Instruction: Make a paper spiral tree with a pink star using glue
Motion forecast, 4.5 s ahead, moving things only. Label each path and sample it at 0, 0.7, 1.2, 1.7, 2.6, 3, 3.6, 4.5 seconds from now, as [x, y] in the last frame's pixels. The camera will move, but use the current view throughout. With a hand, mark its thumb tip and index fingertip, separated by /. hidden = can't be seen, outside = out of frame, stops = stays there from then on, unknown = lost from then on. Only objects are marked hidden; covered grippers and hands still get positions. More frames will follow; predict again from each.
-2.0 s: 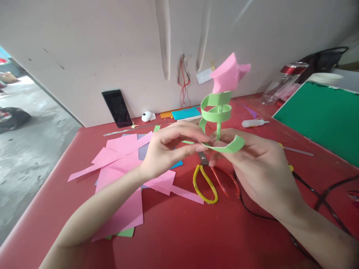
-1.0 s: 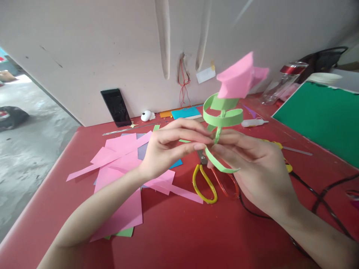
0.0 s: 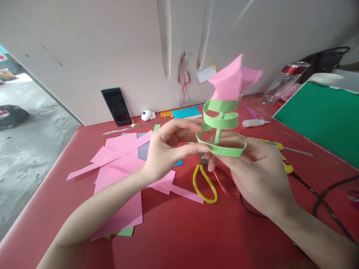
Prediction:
green paper spiral tree with pink star: [221, 121] [214, 122] [210, 123] [208, 123] [207, 123] [207, 121] [209, 123] [230, 119]
left hand: [212, 151]/[203, 135] [216, 152]/[200, 138] [216, 146]/[203, 139] [217, 146]/[206, 141] [220, 147]/[189, 132] [219, 146]/[191, 128] [201, 172]/[229, 129] [217, 158]/[217, 151]
right hand: [209, 149]/[209, 144] [204, 146]/[202, 147] [203, 148]/[201, 147] [199, 154]/[202, 151] [196, 153]/[199, 151] [200, 149]/[199, 148] [207, 157]/[201, 167] [214, 162]/[209, 173]

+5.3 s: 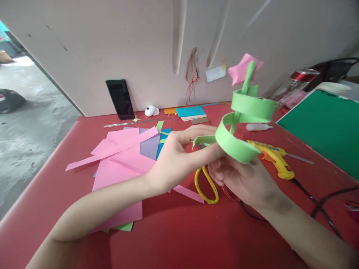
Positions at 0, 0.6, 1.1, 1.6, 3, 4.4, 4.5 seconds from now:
green paper spiral tree with pink star: [241, 111] [256, 128] [263, 135] [261, 133] [265, 140] [262, 127] [255, 127]
left hand: [247, 145]/[225, 162] [223, 154]/[237, 167] [232, 156]/[240, 163] unknown
right hand: [224, 149]/[219, 163] [221, 150]/[213, 165] [227, 153]/[215, 165] [227, 156]/[221, 157] [227, 149]/[248, 154] [230, 134]/[242, 135] [227, 137]/[242, 133]

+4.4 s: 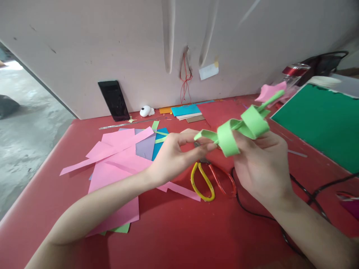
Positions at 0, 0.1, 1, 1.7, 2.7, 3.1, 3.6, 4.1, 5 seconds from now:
green paper spiral tree with pink star: [250, 123] [243, 123] [226, 124] [228, 127] [224, 122] [203, 132] [195, 138] [201, 151] [207, 135]
left hand: [223, 147]/[219, 153] [221, 146]/[217, 156] [215, 149]/[213, 120] [211, 140]/[203, 141] [204, 141]/[211, 126] [200, 129]/[200, 127] [200, 128]/[192, 134] [216, 147]/[202, 149] [208, 136]/[203, 141]
right hand: [219, 132]/[231, 132] [217, 134]/[230, 130] [214, 136]/[223, 134] [213, 141]/[225, 135] [214, 132]/[221, 134] [194, 139]/[203, 142] [202, 136]/[206, 141] [203, 135]/[204, 133] [216, 152]/[218, 150]

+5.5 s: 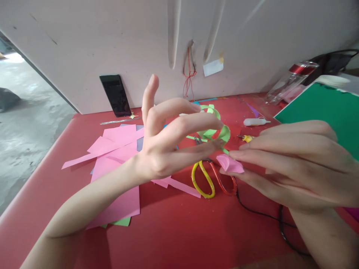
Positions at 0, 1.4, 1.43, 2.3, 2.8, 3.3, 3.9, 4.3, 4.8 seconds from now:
green paper spiral tree with pink star: [218, 136] [199, 149] [199, 149] [182, 136] [150, 137] [152, 139] stops
left hand: [218, 129]/[205, 146] [209, 144]/[205, 141] [209, 144]/[204, 141] [169, 151]/[172, 136] [154, 151]/[155, 126] [155, 152]/[157, 136] [156, 152]/[157, 139] [154, 154]/[155, 134] [155, 148]/[156, 137]

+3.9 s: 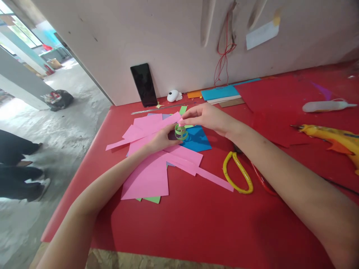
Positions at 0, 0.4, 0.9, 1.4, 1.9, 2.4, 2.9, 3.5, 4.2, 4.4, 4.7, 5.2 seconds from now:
green paper spiral tree with pink star: [181, 131] [180, 131] [182, 130] [187, 125] [187, 127] [184, 125] [182, 123] [181, 117] [193, 120] [194, 119] [196, 115] [196, 122]
left hand: [183, 142]/[184, 128] [181, 144]/[182, 123] [182, 137]/[183, 126] [182, 134]/[183, 130] [188, 133]/[187, 133] [182, 130]/[183, 130] [182, 130]/[182, 129] [184, 125]/[181, 128] [197, 136]/[193, 137] [196, 135]/[191, 136] [183, 110]/[180, 116] [177, 104]/[183, 106]
right hand: [179, 124]/[179, 123] [180, 124]/[178, 123] [179, 122]/[180, 120] [180, 116]/[186, 114] [182, 120]/[185, 117] [193, 119]/[193, 119] [194, 123]/[193, 122] [198, 101]/[191, 99] [192, 106]/[187, 95] [196, 99]/[190, 92] [203, 92]/[197, 84] [197, 103]/[192, 89]

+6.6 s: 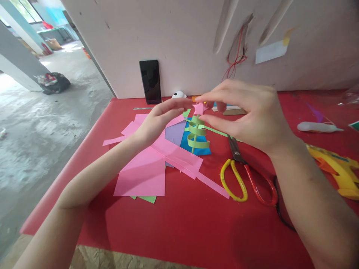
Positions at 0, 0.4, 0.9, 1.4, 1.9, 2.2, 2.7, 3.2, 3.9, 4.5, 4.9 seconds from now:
green paper spiral tree with pink star: [196, 129] [199, 124] [197, 123] [199, 123] [203, 122] [204, 124] [202, 125] [205, 125] [210, 106] [222, 112] [217, 118]
left hand: [185, 110]/[196, 105] [201, 119]/[204, 111] [208, 131]/[200, 134] [197, 110]/[211, 119] [200, 125]/[221, 130] [190, 138]/[216, 134] [205, 143]/[207, 145] [209, 143]/[203, 142] [196, 136]/[207, 129] [200, 128]/[212, 128] [191, 130]/[207, 138]
right hand: [200, 114]/[193, 110] [207, 106]/[201, 104] [210, 105]/[202, 103] [211, 103]/[203, 94] [215, 98]/[209, 88] [217, 98]/[211, 88] [219, 101]/[204, 100] [218, 101]/[218, 92] [227, 92]/[239, 71] [214, 102]/[216, 91] [201, 111]/[207, 98]

